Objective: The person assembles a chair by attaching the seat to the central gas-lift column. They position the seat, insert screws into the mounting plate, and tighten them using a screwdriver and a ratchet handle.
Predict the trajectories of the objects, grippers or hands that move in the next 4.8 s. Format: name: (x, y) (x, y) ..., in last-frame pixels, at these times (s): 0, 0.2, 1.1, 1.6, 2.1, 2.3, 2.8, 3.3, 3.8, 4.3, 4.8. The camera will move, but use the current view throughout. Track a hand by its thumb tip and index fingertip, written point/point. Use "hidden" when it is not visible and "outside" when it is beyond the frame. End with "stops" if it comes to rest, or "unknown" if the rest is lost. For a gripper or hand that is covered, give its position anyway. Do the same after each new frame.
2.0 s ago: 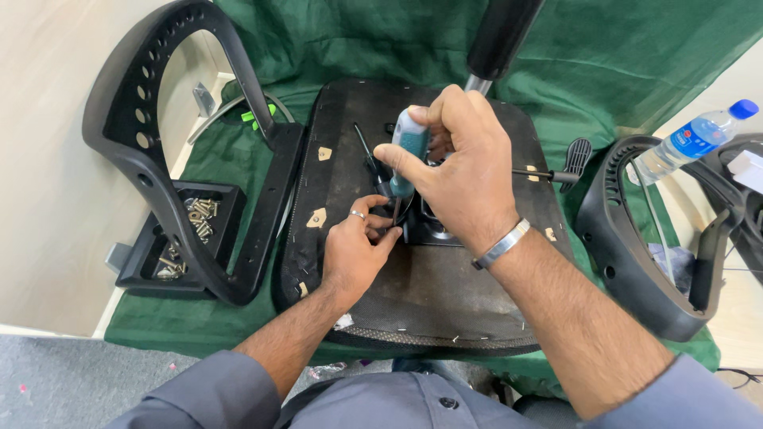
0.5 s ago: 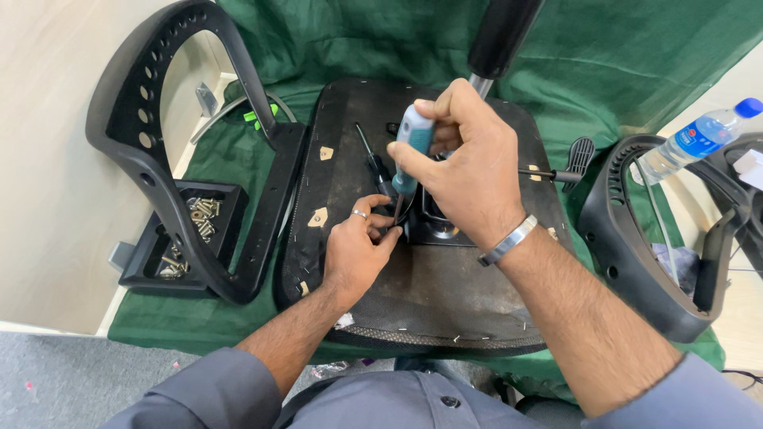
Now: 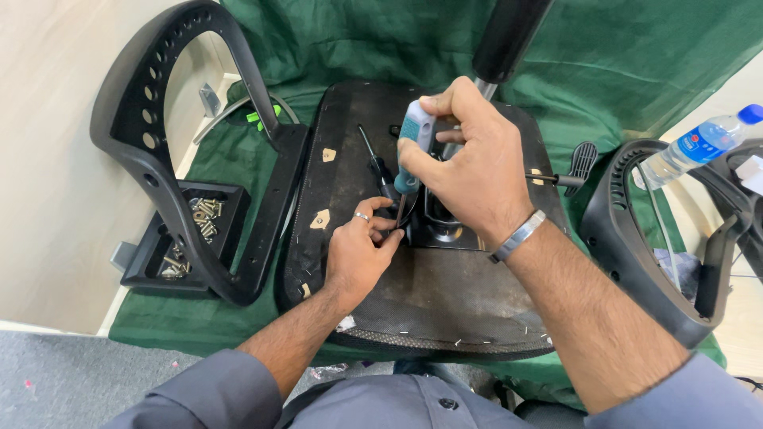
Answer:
right hand: (403, 142)/(433, 116) (393, 144)/(432, 127) (406, 143)/(435, 121) (399, 146)/(438, 127) (406, 154)/(429, 119) (404, 155)/(424, 116) (403, 146)/(441, 124) (405, 150)/(427, 124) (383, 150)/(418, 129) (391, 153)/(405, 120) (382, 145)/(414, 118)

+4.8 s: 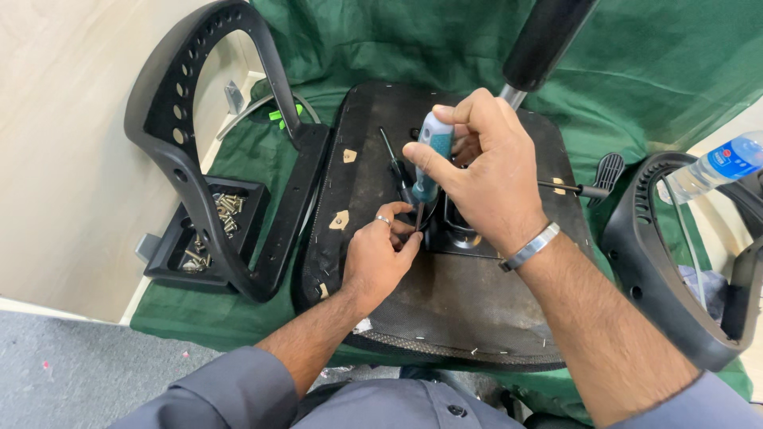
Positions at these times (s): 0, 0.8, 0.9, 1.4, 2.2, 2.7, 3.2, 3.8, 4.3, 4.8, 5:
teal and white screwdriver: (429, 164) (444, 169) (444, 177) (441, 177) (425, 164) (438, 165) (435, 168) (445, 169) (445, 176) stops
left hand: (417, 236)/(407, 210) (419, 237)/(416, 226) stops
right hand: (411, 150)/(444, 125) (441, 166)/(468, 136) (430, 175)/(465, 150) (428, 161)/(463, 137) (415, 159)/(438, 133) (422, 151)/(456, 130) (428, 164)/(449, 137) (441, 166)/(465, 134) (433, 160)/(467, 138) (437, 163)/(464, 142) (426, 156)/(461, 137)

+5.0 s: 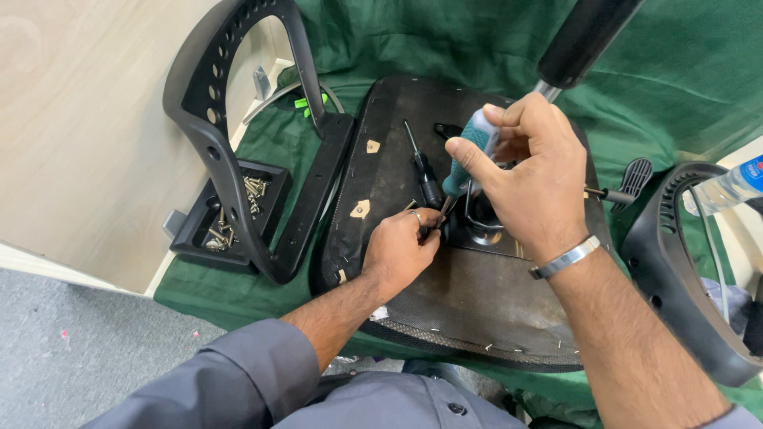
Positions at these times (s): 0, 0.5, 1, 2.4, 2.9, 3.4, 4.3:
teal and white screwdriver: (467, 162) (466, 161) (465, 156) (485, 156) (481, 164) stops
right hand: (454, 143)/(492, 126) (454, 159)/(488, 124) (460, 157)/(485, 123) (467, 141)/(505, 108) (477, 157)/(503, 125) (467, 154)/(493, 122) (460, 145)/(495, 116)

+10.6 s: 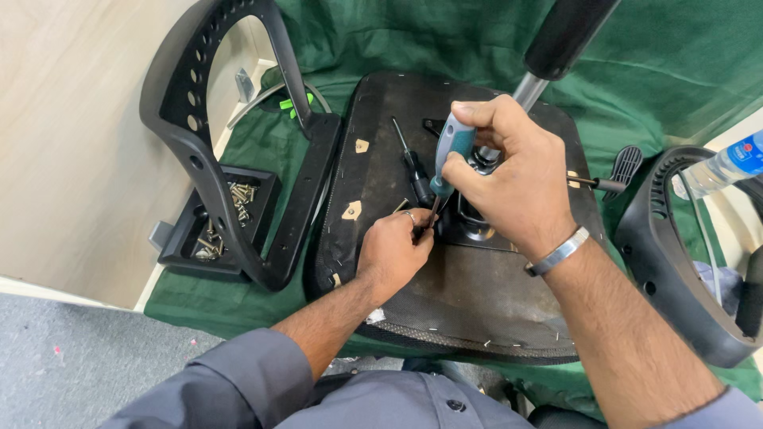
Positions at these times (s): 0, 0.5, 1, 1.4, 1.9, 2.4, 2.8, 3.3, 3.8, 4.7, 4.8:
right hand: (451, 152)/(464, 117) (441, 151)/(468, 119) (442, 177)/(453, 126) (448, 171)/(472, 125) (454, 164)/(476, 127) (445, 159)/(479, 132) (453, 161)/(476, 131) (445, 156)/(479, 131) (451, 154)/(474, 123) (451, 157)/(482, 129) (450, 157)/(479, 130)

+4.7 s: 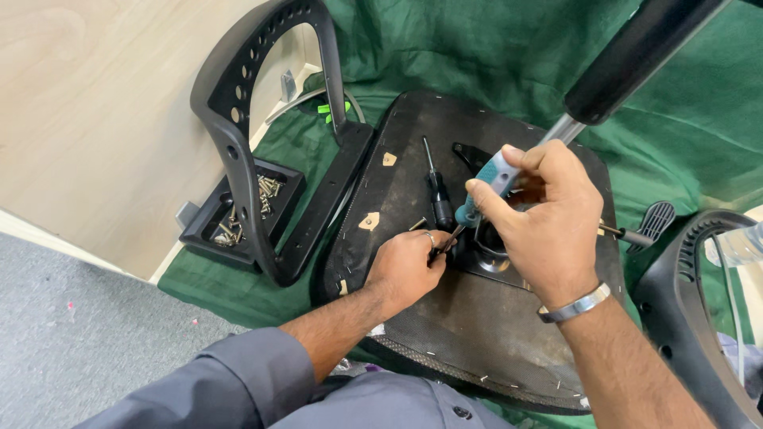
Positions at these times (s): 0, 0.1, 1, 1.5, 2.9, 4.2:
left hand: (442, 254)/(451, 240) (441, 254)/(450, 241) (440, 256)/(449, 242) (440, 256)/(448, 242) (477, 237)/(464, 190) (488, 217)/(493, 177)
right hand: (476, 184)/(511, 162) (475, 184)/(508, 162) (482, 188)/(517, 166) (478, 193)/(508, 163) (465, 177)/(510, 176) (482, 177)/(521, 176)

